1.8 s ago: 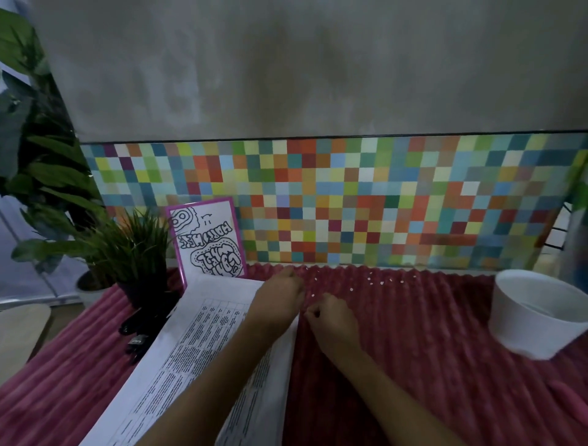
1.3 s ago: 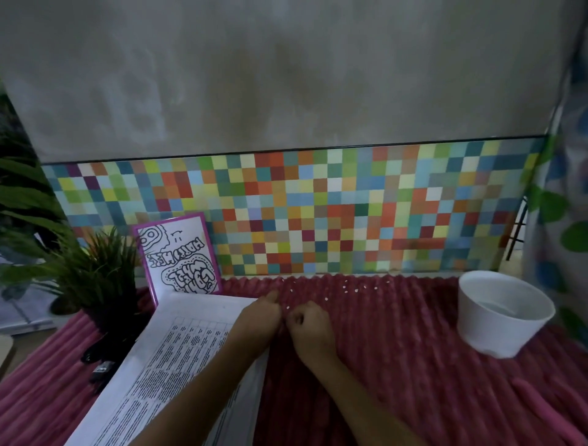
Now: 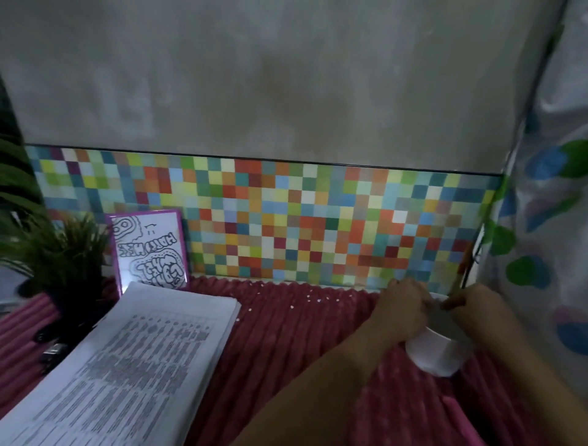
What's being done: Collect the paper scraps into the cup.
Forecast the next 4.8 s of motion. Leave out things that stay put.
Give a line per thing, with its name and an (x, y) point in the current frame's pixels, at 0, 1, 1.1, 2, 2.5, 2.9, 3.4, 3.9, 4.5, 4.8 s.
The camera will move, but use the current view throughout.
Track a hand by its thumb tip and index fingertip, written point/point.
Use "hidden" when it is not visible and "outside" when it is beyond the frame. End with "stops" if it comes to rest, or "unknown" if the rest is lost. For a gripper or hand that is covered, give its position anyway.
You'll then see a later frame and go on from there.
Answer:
small white paper scrap: (291, 307) (291, 307) (291, 307) (320, 270) (339, 245) (447, 293) hidden hidden hidden hidden
left hand: (419, 304)/(426, 301) (239, 314)/(238, 313) (240, 309)/(241, 309) (231, 291)/(225, 300) (227, 278)/(224, 287) (372, 274)/(364, 279) (425, 300)/(430, 304) (297, 259)/(302, 266) (225, 290)/(224, 298) (226, 279)/(223, 289)
right hand: (445, 313)/(439, 314) (246, 314)/(252, 319) (250, 314)/(249, 321) (299, 302)/(295, 303) (340, 243)/(336, 250) (449, 295)/(458, 306) (467, 313)/(450, 309) (395, 270)/(384, 264) (256, 294)/(258, 293) (270, 291)/(261, 295)

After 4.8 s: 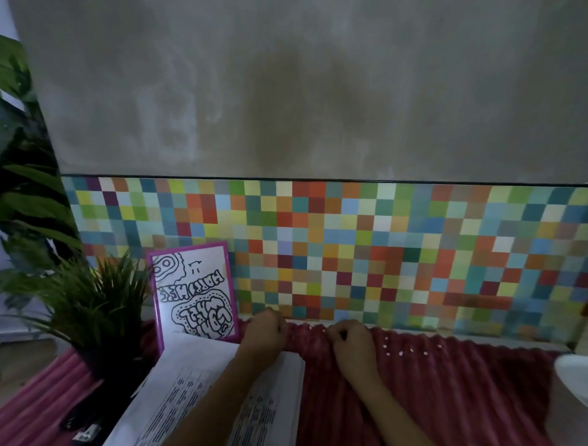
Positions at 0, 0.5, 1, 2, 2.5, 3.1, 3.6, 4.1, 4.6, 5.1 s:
left hand: (281, 324)/(280, 339) (303, 316)/(302, 325) (294, 313)/(296, 325) outside (339, 313)/(339, 312) (322, 319)/(320, 325) (357, 317)/(354, 323) (390, 333)/(380, 339) (418, 298)/(412, 309) outside
right hand: (334, 339)/(325, 345) (326, 326)/(322, 332) (396, 297)/(388, 309) outside (479, 337)/(473, 339) (386, 350)/(383, 356) (404, 350)/(402, 350) (408, 343)/(404, 350) (559, 306)/outside outside

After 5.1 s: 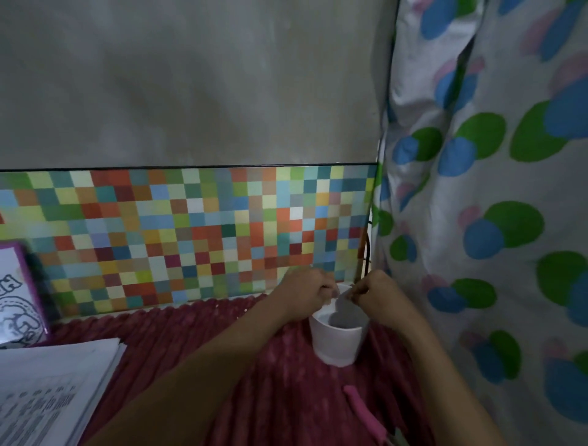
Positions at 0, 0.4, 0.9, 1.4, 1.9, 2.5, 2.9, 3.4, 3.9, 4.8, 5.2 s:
left hand: (334, 288)/(336, 293) (332, 295)/(338, 299) (300, 283)/(313, 269) (214, 301)/(218, 302) (211, 297)/(213, 306) (240, 314)/(236, 320) (234, 305)/(233, 317) (330, 276)/(331, 285) (331, 291)/(335, 288) (214, 325)/(212, 305) (218, 327)/(212, 305)
right hand: (354, 300)/(345, 302) (360, 300)/(348, 299) (339, 283)/(340, 276) (246, 312)/(244, 319) (266, 298)/(259, 301) (268, 298)/(266, 306) (277, 257)/(273, 271) (351, 289)/(354, 289) (352, 300)/(345, 294) (236, 293)/(237, 293) (245, 285)/(245, 287)

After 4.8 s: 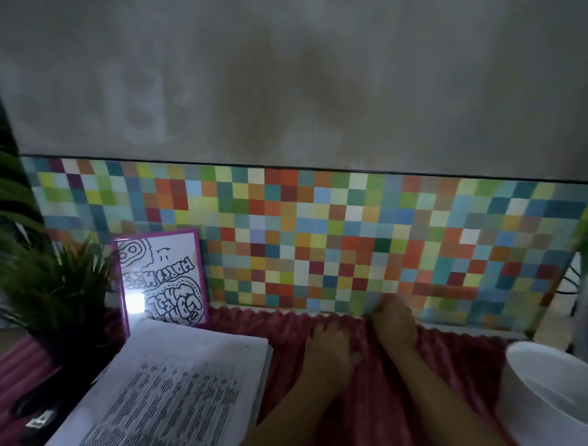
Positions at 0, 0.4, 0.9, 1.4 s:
left hand: (361, 351)/(348, 323) (359, 352)/(349, 323) (571, 391)/(537, 360) outside/(552, 389)
right hand: (371, 314)/(373, 314) (387, 309)/(386, 311) (574, 331)/(583, 346) outside/(582, 372)

